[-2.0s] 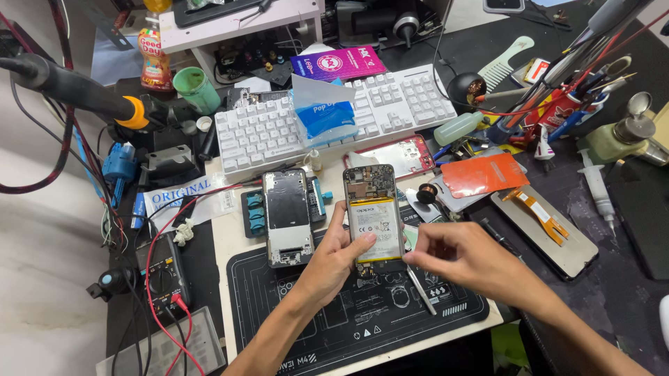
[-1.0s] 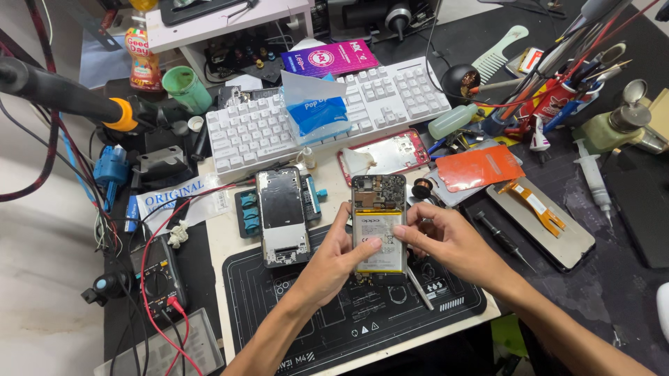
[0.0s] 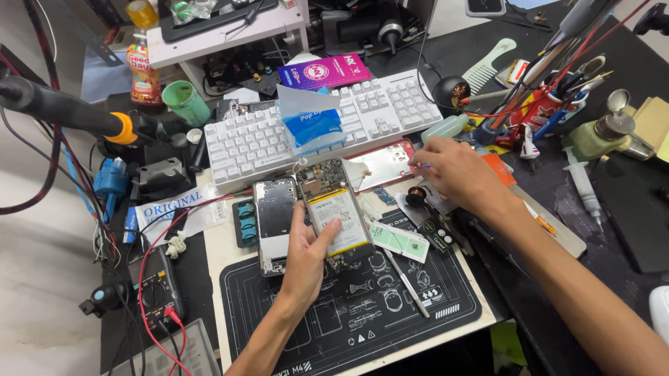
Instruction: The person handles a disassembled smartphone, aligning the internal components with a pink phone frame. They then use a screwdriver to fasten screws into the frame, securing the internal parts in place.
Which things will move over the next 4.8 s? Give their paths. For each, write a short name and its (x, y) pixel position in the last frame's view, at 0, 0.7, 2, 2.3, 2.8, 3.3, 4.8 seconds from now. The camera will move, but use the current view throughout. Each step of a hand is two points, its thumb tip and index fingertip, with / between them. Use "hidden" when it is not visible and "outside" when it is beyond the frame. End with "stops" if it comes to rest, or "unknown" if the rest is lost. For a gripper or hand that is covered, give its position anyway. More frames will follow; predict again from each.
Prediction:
opened smartphone body with battery: (334, 212) (340, 214) (343, 217) (341, 216) (342, 217) (345, 220) (350, 219)
pink phone frame: (380, 166) (379, 159) (441, 194) (447, 179) (458, 173) (445, 171) (441, 173)
crumpled white tissue: (356, 172) (359, 165) (443, 224) (428, 214) (405, 211) stops
left hand: (336, 222)/(320, 193) (344, 225)/(334, 200) (345, 227)/(335, 199) (346, 226)/(334, 198) (344, 227)/(333, 202) (346, 229)/(335, 195) (348, 225)/(341, 193)
right hand: (419, 173)/(414, 163) (402, 176)/(401, 158) (452, 184)/(449, 164) (449, 192)/(452, 158) (468, 175)/(461, 159) (482, 164)/(431, 159) (478, 168)/(428, 169)

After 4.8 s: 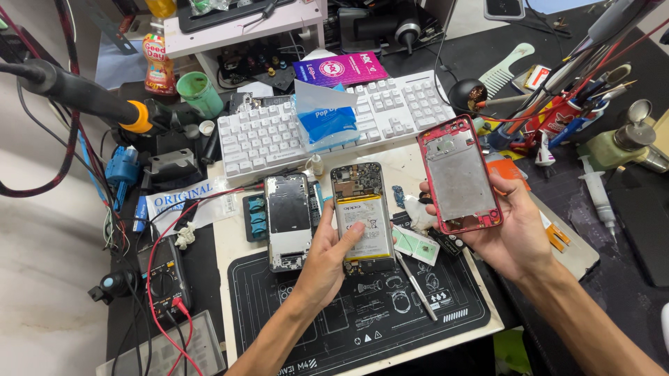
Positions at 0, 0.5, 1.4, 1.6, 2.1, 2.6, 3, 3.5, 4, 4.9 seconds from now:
opened smartphone body with battery: (363, 217) (362, 217) (367, 222) (366, 224) hidden hidden hidden (398, 224) (410, 246) (401, 244)
pink phone frame: (459, 175) (437, 189) (393, 217) (386, 218) (379, 221) (368, 223) (373, 226) (398, 210) (410, 226) (414, 221)
left hand: (361, 224)/(355, 192) (336, 209)/(368, 195) (364, 238)/(360, 195) (367, 241)/(362, 198) (365, 241)/(354, 192) (348, 227)/(337, 183) (355, 234)/(342, 189) (354, 219)/(363, 198) (365, 237)/(373, 226) (366, 232)/(380, 223)
right hand: (496, 172)/(444, 171) (457, 198)/(436, 173) (392, 257)/(397, 203) (386, 265)/(391, 210) (379, 271)/(380, 215) (400, 265)/(374, 236) (409, 265)/(383, 238) (442, 228)/(425, 202) (440, 248)/(431, 232) (416, 243)/(418, 238)

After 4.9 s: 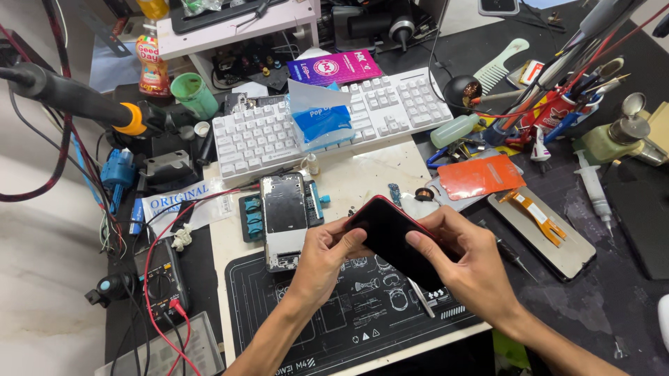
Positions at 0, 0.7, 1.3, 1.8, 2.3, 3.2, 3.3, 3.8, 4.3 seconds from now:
opened smartphone body with battery: (397, 242) (395, 234) (390, 242) (387, 241) (397, 261) (400, 264) (398, 267) (400, 253) (399, 255)
pink phone frame: (410, 219) (402, 195) (385, 191) (381, 188) (421, 225) (401, 248) (400, 249) (400, 235) (401, 242)
left hand: (361, 231)/(376, 222) (380, 245)/(388, 242) (378, 242)/(388, 236) (374, 239)/(385, 232) (385, 248)/(389, 257) (385, 261)/(392, 247) (389, 262)/(396, 246) (372, 243)/(380, 231) (383, 255)/(388, 230)
right hand: (412, 240)/(413, 236) (419, 229)/(412, 228) (413, 240)/(413, 243) (413, 240)/(409, 240) (456, 200)/(462, 212) (408, 267)/(410, 246) (404, 265)/(407, 249) (418, 249)/(422, 238) (416, 258)/(421, 244)

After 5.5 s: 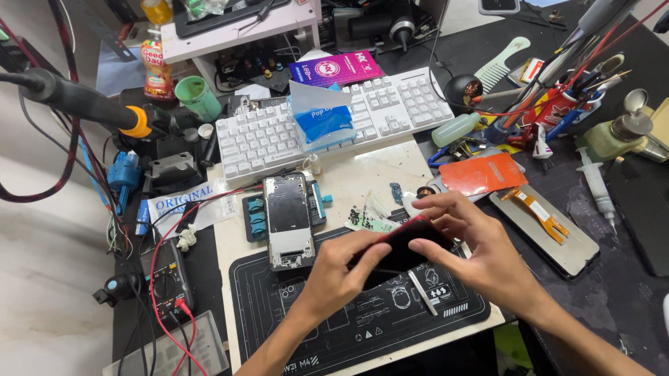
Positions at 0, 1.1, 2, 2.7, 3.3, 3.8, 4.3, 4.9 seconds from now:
pink phone frame: (398, 230) (395, 227) (397, 231) (397, 241) (397, 237) (396, 238) (395, 239) (390, 241)
left hand: (385, 249)/(389, 240) (372, 240)/(376, 226) (373, 241)/(377, 229) (388, 252)/(383, 236) (385, 248)/(381, 231) (385, 247)/(383, 228) (376, 245)/(384, 222) (370, 243)/(385, 225)
right hand: (418, 249)/(417, 208) (423, 236)/(419, 227) (422, 244)/(419, 227) (407, 254)/(405, 233) (416, 245)/(413, 228) (416, 245)/(415, 234) (406, 254)/(404, 229) (403, 252)/(398, 234)

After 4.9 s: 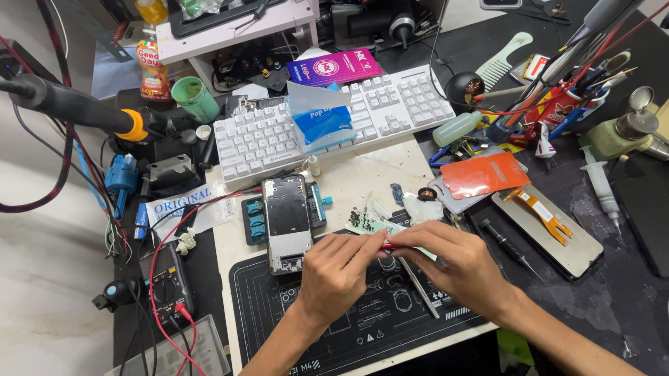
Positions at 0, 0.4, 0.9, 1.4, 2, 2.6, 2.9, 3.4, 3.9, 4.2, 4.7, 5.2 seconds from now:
pink phone frame: (389, 245) (391, 240) (391, 241) (390, 245) (394, 247) (390, 231) (389, 228) (396, 229) (401, 232) (402, 234) (376, 259) (385, 277)
left hand: (368, 248)/(383, 230) (369, 244)/(375, 226) (361, 243)/(375, 227) (389, 254)/(384, 223) (380, 248)/(384, 229) (367, 242)/(368, 213) (360, 237)/(369, 222) (355, 238)/(363, 224) (357, 235)/(359, 227) (358, 231)/(356, 220) (374, 246)/(373, 221) (388, 264)/(392, 236)
right hand: (403, 256)/(396, 238) (423, 244)/(421, 229) (421, 252)/(417, 232) (419, 249)/(409, 237) (415, 256)/(407, 237) (424, 241)/(420, 224) (422, 237)/(419, 220) (431, 234)/(427, 215) (432, 242)/(432, 223) (434, 247)/(437, 230) (395, 334)/(390, 280) (411, 241)/(408, 246)

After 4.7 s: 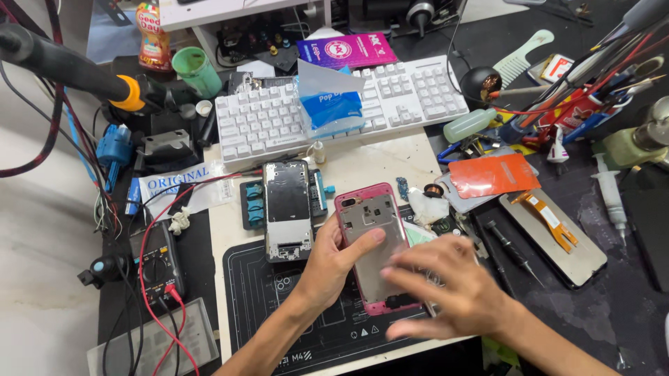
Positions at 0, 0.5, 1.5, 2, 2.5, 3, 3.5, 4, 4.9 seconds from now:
pink phone frame: (378, 249) (388, 268) (356, 251) (357, 251) (357, 252) (358, 251) (347, 239) (340, 236) (340, 239)
green and white card: (418, 236) (418, 236) (418, 236) (418, 236) (418, 236) (418, 236) (418, 236) (404, 237) (395, 250)
left hand: (378, 236)/(379, 209) (392, 255)/(397, 226) (366, 225)/(365, 209) (367, 226)/(366, 209) (368, 227)/(368, 211) (368, 226)/(367, 211) (354, 214)/(354, 199) (343, 209)/(346, 193) (343, 212)/(346, 193)
right hand: (394, 327)/(394, 272) (418, 234)/(414, 238) (408, 253)/(411, 241) (420, 239)/(423, 231) (420, 237)/(423, 229) (440, 220)/(439, 214) (452, 213)/(449, 207) (417, 236)/(421, 227) (400, 263)/(389, 228)

